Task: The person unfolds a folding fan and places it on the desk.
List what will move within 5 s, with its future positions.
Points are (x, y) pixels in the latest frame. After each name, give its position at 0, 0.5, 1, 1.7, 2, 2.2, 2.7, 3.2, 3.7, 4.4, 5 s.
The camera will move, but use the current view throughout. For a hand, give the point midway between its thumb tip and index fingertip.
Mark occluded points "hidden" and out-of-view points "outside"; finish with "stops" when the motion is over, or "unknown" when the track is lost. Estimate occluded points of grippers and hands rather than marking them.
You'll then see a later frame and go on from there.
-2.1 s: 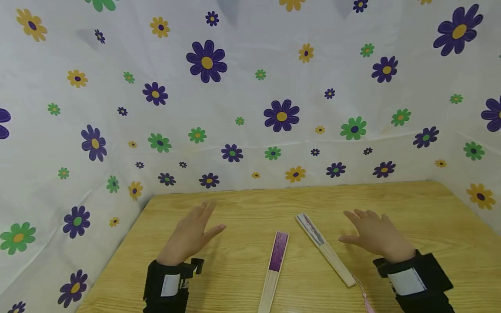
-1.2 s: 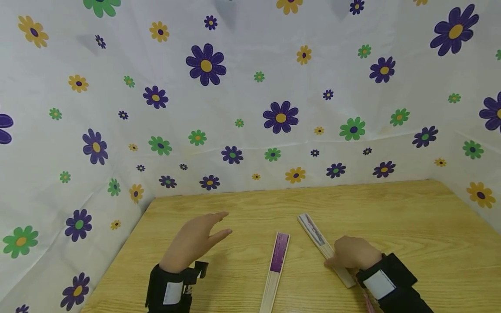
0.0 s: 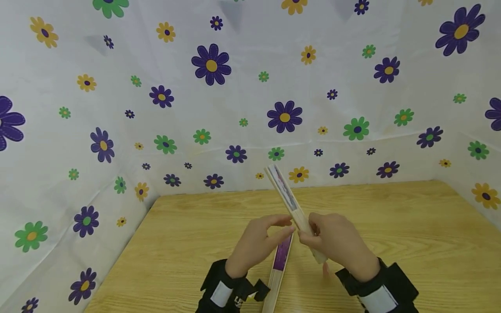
white floral folding fan: (297, 214) (293, 205) (297, 210) (296, 213) (296, 213) (296, 213) (296, 211) (296, 209) (295, 206) stops
left hand: (282, 218) (282, 207) (285, 216) (281, 222) (282, 221) (282, 222) (282, 220) (283, 219) (282, 219) stops
right hand: (296, 229) (282, 216) (284, 215) (285, 218) (287, 217) (287, 216) (289, 216) (291, 215) (292, 213) (294, 213) (296, 210)

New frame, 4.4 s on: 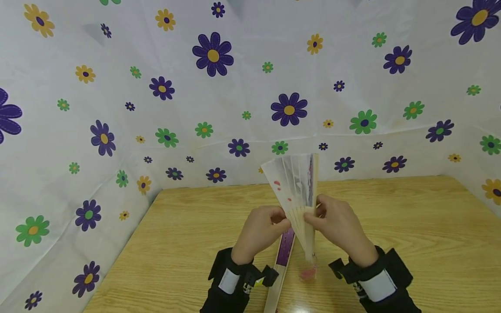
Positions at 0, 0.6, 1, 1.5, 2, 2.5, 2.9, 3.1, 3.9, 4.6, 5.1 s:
white floral folding fan: (298, 202) (299, 199) (298, 197) (298, 196) (297, 194) (298, 192) (298, 192) (298, 189) (301, 180) (302, 184) (304, 184)
left hand: (281, 216) (282, 214) (280, 214) (278, 212) (278, 211) (277, 210) (276, 210) (275, 209) (270, 205) stops
right hand: (297, 209) (300, 206) (302, 206) (303, 204) (304, 202) (307, 200) (309, 201) (311, 200) (317, 196) (320, 200) (323, 199)

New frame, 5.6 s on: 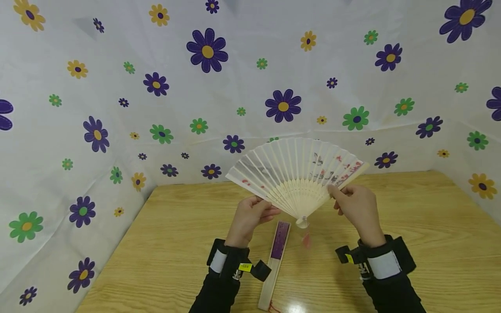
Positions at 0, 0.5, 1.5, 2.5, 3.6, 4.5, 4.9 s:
white floral folding fan: (298, 177) (298, 173) (297, 171) (296, 169) (316, 175) (384, 209) (385, 211)
left hand: (264, 200) (263, 197) (259, 195) (254, 193) (273, 201) (344, 220) (332, 216)
right hand: (320, 193) (321, 192) (323, 186) (323, 185) (347, 186) (415, 219) (435, 213)

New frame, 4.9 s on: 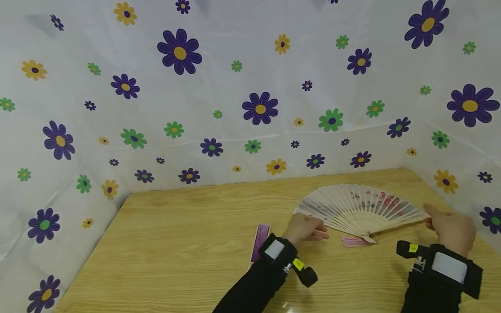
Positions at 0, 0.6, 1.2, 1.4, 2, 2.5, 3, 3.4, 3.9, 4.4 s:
purple folding fan: (256, 256) (256, 256) (253, 267) (254, 267) (260, 215) (259, 216) (266, 212) stops
left hand: (310, 217) (203, 193) (196, 197) (205, 199) (237, 213) (247, 210) (254, 210) (256, 213) stops
right hand: (404, 210) (247, 236) (241, 257) (243, 259) (252, 221) (250, 222) (257, 214) (260, 216) (262, 216) (265, 215)

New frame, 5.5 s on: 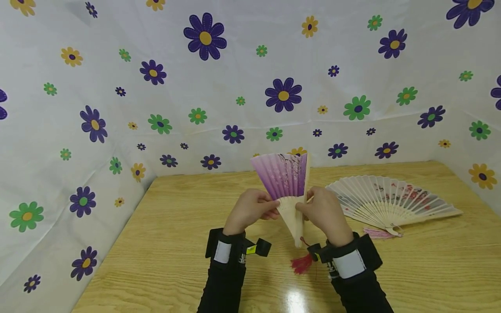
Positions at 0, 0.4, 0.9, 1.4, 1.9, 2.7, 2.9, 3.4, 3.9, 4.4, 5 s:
purple folding fan: (289, 196) (288, 195) (286, 192) (285, 189) (283, 185) (283, 180) (283, 178) (286, 175) (288, 168) (290, 163) (284, 165)
left hand: (269, 203) (267, 203) (265, 202) (262, 200) (258, 198) (255, 196) (255, 195) (256, 192) (255, 187) (253, 183) (247, 181)
right hand: (291, 201) (292, 200) (292, 201) (294, 199) (295, 198) (298, 196) (300, 194) (305, 192) (309, 187) (312, 181) (306, 180)

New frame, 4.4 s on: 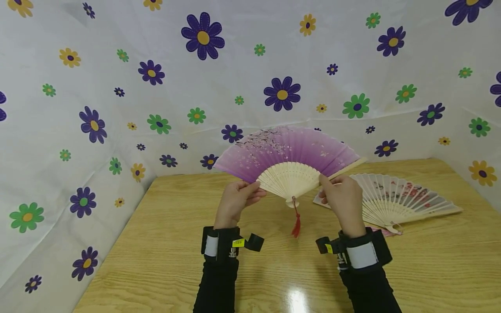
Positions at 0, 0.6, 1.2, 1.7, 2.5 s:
purple folding fan: (289, 163) (283, 164) (279, 163) (264, 162) (236, 201)
left hand: (252, 183) (246, 180) (242, 178) (227, 179) (201, 206)
right hand: (311, 180) (305, 179) (303, 180) (290, 182) (257, 210)

